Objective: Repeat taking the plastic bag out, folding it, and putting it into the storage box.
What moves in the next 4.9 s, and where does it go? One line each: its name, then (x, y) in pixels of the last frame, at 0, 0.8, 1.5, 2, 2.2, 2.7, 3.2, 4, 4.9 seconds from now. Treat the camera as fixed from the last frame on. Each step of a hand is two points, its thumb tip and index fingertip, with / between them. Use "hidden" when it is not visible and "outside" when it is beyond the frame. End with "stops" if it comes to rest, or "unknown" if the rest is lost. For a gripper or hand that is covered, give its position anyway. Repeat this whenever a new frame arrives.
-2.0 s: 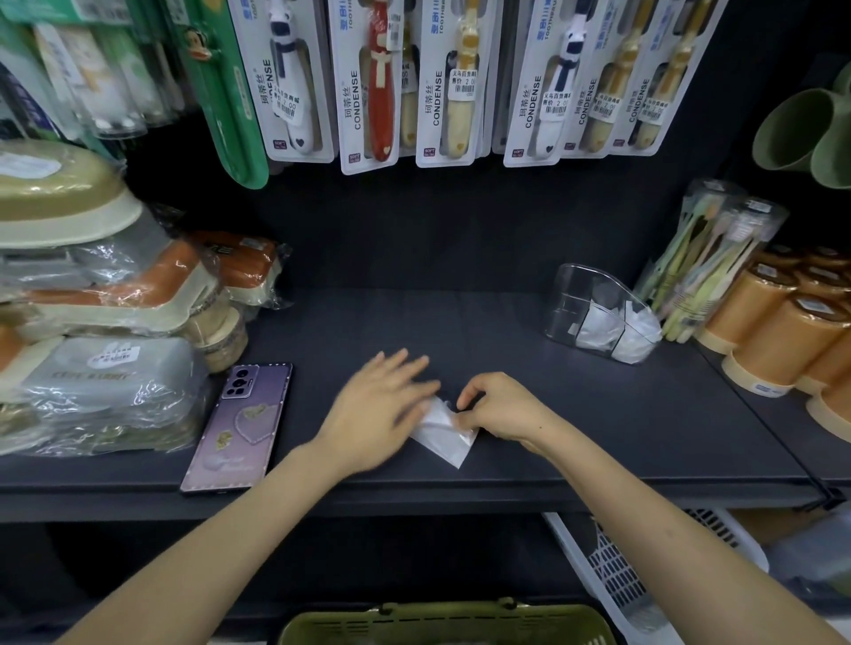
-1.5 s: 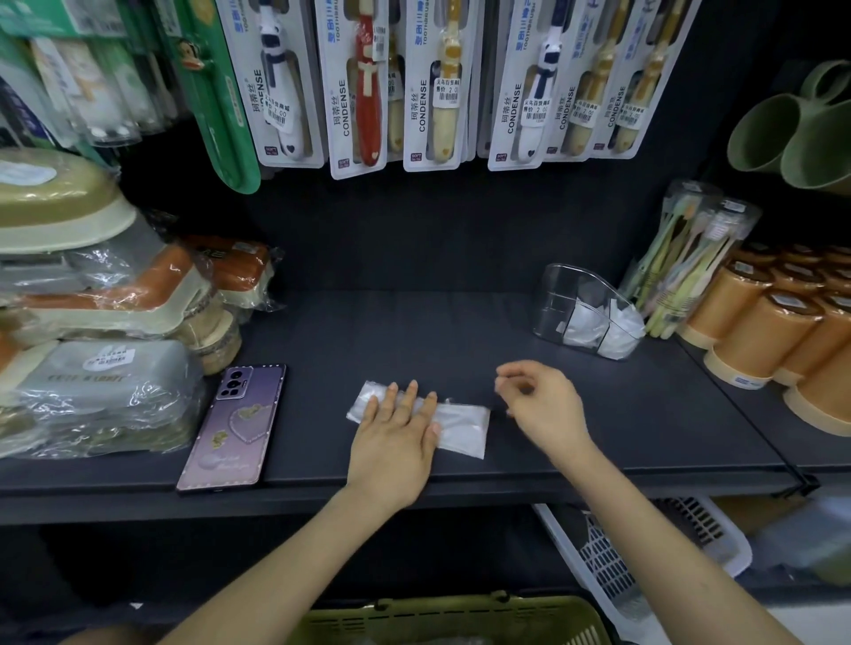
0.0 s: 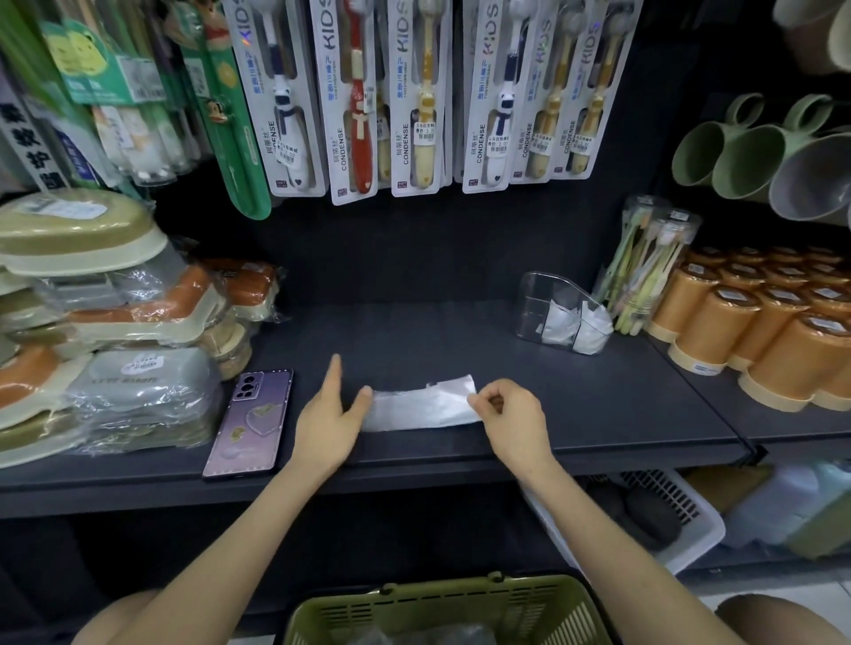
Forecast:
translucent plastic bag: (418, 407) (450, 421) (463, 435) (495, 402) (517, 380) (573, 343) (580, 304) (560, 337) (565, 340)
left hand: (367, 388)/(338, 352) (448, 416)/(448, 405) (442, 373)/(462, 411) (492, 402)/(489, 390) (506, 395)/(500, 386) (529, 312)/(511, 292) (546, 296)/(527, 287) (547, 360)/(532, 305) (545, 359)/(528, 309)
right hand: (472, 394)/(478, 404) (471, 387)/(471, 382) (484, 397)/(477, 392) (512, 376)/(512, 376) (539, 354)/(540, 354) (590, 340)/(593, 352) (594, 302)/(597, 308) (579, 344)/(587, 343) (558, 345)/(566, 316)

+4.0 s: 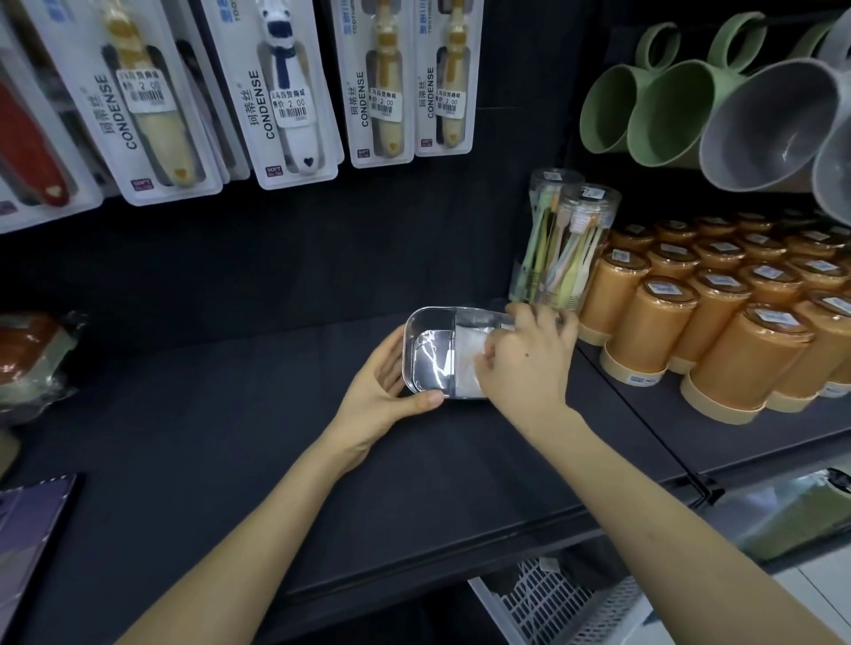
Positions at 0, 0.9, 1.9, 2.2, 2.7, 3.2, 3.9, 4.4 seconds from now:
left hand: (444, 406)/(422, 329) (439, 408)/(420, 333) (437, 376)/(428, 329) (442, 341)/(442, 326) (380, 418)/(364, 385) outside outside/(162, 635) outside
right hand: (492, 369)/(500, 367) (463, 378)/(472, 335) (546, 377)/(553, 375) (552, 421)/(569, 420) (553, 424)/(569, 429) outside outside outside

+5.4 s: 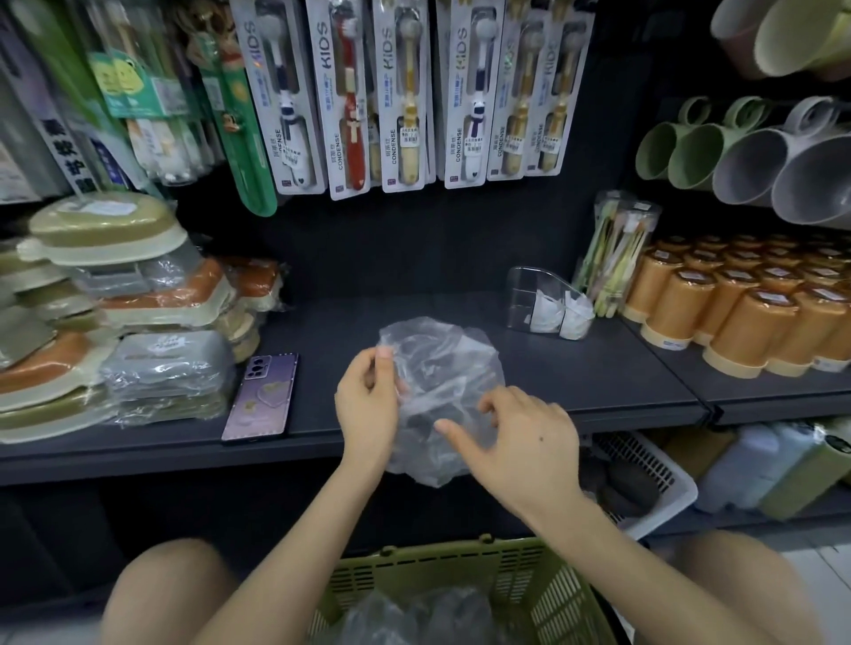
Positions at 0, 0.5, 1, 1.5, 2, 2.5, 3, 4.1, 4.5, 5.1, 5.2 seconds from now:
translucent plastic bag: (437, 396) (421, 408) (450, 435) (413, 445) (393, 452) (417, 416) (372, 403) (362, 401) (372, 391) (407, 375) (417, 374)
left hand: (384, 346)/(402, 369) (318, 355)/(323, 369) (436, 348)/(429, 350) (316, 324)/(321, 337) (313, 328)/(285, 317) (391, 315)/(386, 317) (282, 289)/(276, 308) (260, 300)/(260, 300) (266, 300)/(272, 304) (336, 293)/(338, 308) (335, 289)/(335, 314)
right hand: (439, 415)/(482, 424) (485, 377)/(489, 386) (507, 370)/(506, 372) (547, 376)/(538, 381) (475, 365)/(479, 377) (506, 356)/(497, 352) (460, 440)/(454, 419) (494, 390)/(523, 394) (529, 325)/(520, 306) (457, 404)/(471, 363) (460, 405)/(470, 371)

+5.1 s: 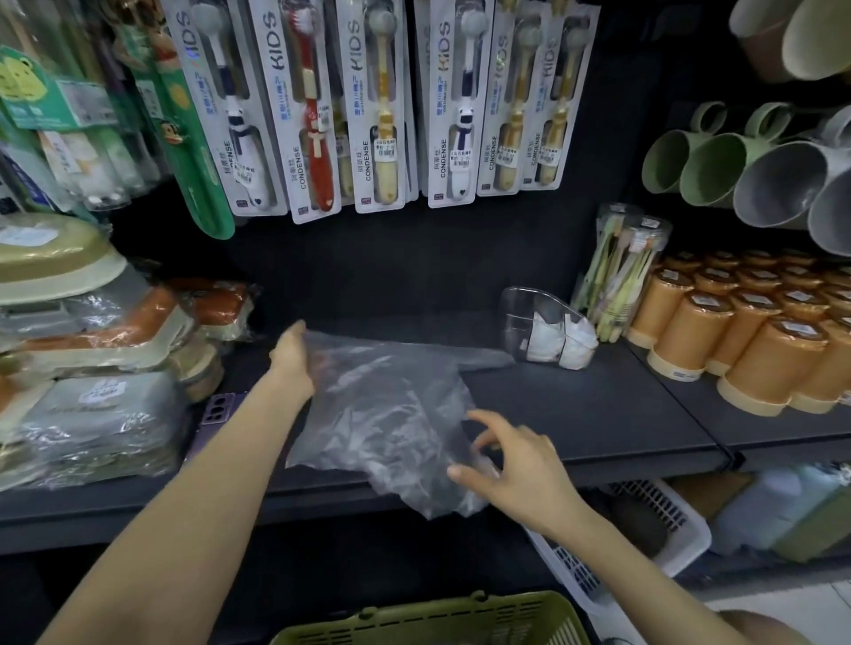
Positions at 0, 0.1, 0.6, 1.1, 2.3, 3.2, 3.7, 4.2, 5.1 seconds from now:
translucent plastic bag: (390, 412) (398, 420) (408, 422) (406, 401) (428, 410) (438, 418) (428, 416) (441, 416) (440, 423)
left hand: (308, 322)/(312, 337) (306, 320)/(308, 344) (326, 429)/(324, 442) (302, 430)/(303, 437) (310, 436)/(312, 440) (338, 446)/(340, 436) (386, 493)/(382, 422) (394, 494)/(389, 449) (364, 456)/(356, 420)
right hand: (442, 464)/(460, 407) (447, 459)/(459, 415) (449, 455)/(452, 431) (527, 397)/(531, 376) (535, 449)/(536, 427) (534, 408)/(533, 404) (508, 443)/(510, 429) (561, 433)/(562, 411) (575, 440)/(613, 482)

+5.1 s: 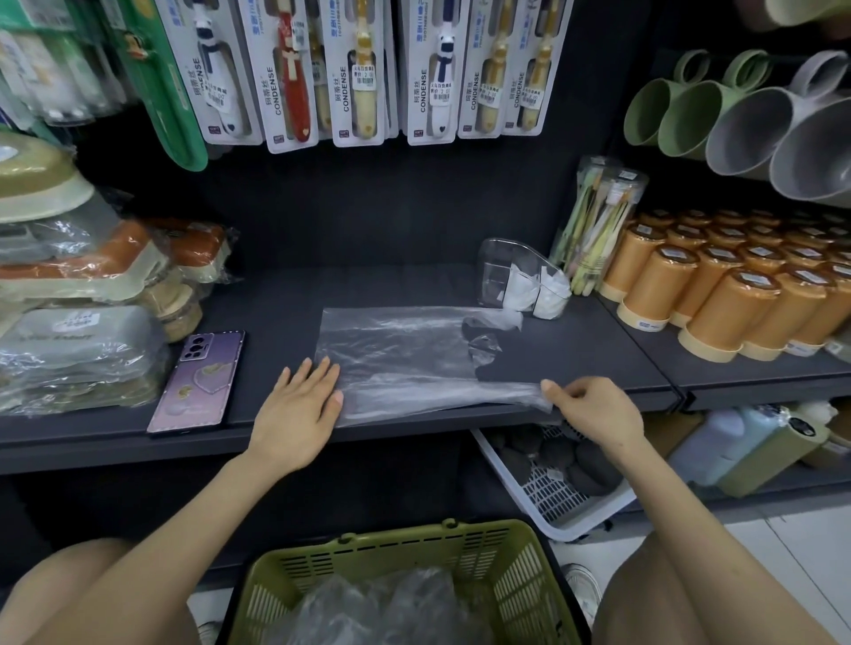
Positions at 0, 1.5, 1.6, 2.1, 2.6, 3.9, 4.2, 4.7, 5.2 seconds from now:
translucent plastic bag: (415, 362) (374, 366) (378, 372) (380, 362) (388, 370) (399, 360) (400, 360) (409, 361) (409, 354)
left hand: (341, 389)/(335, 360) (340, 319)/(333, 301) (340, 320)/(330, 297) (333, 321)/(331, 310) (283, 373)/(318, 390) (354, 355)/(353, 331) (361, 358)/(346, 322) (360, 361)/(350, 326) (355, 353)/(351, 319)
right hand: (542, 379)/(574, 414) (371, 320)/(386, 298) (356, 320)/(363, 292) (374, 419)/(377, 378) (400, 392)/(421, 411) (398, 337)/(397, 340) (403, 328)/(399, 336) (424, 363)/(422, 341) (419, 372)/(426, 387)

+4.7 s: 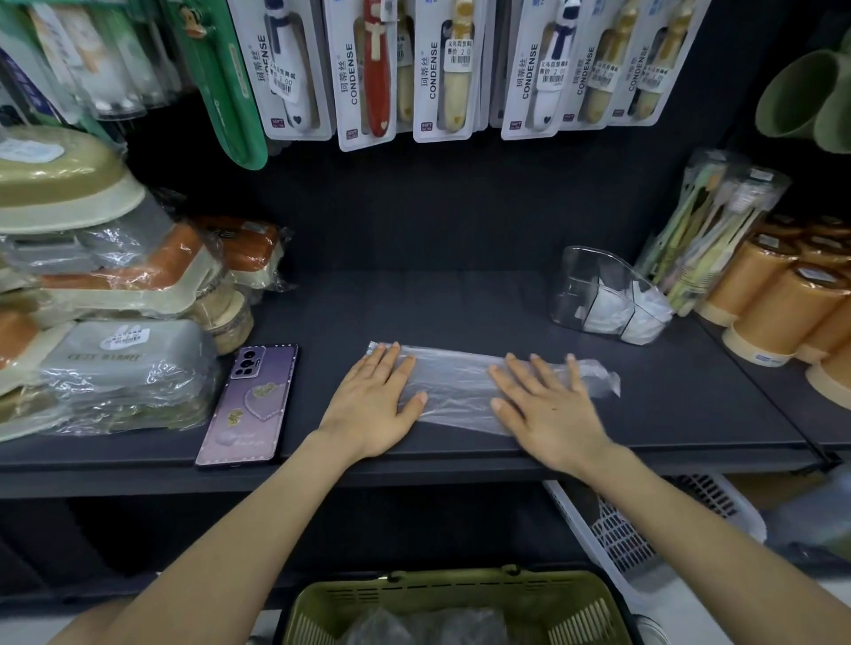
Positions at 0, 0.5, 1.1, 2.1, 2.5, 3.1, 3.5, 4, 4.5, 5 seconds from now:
translucent plastic bag: (479, 391) (480, 384) (473, 412) (485, 411) (479, 411) (501, 418) (504, 430) (468, 379) (449, 373) (453, 398)
left hand: (422, 388)/(411, 345) (418, 380)/(413, 338) (397, 376)/(390, 404) (448, 394)/(434, 359) (460, 413)/(440, 364) (457, 411)/(443, 360) (494, 424)/(493, 397) (493, 387)/(505, 399) (466, 384)/(472, 388) (437, 366)/(440, 361)
right hand: (504, 402)/(490, 365) (494, 408)/(499, 424) (497, 382)/(499, 405) (507, 396)/(519, 417) (476, 410)/(466, 390) (570, 413)/(576, 383) (568, 443)/(581, 455) (575, 366)/(558, 364) (486, 390)/(487, 400) (480, 420)/(494, 427)

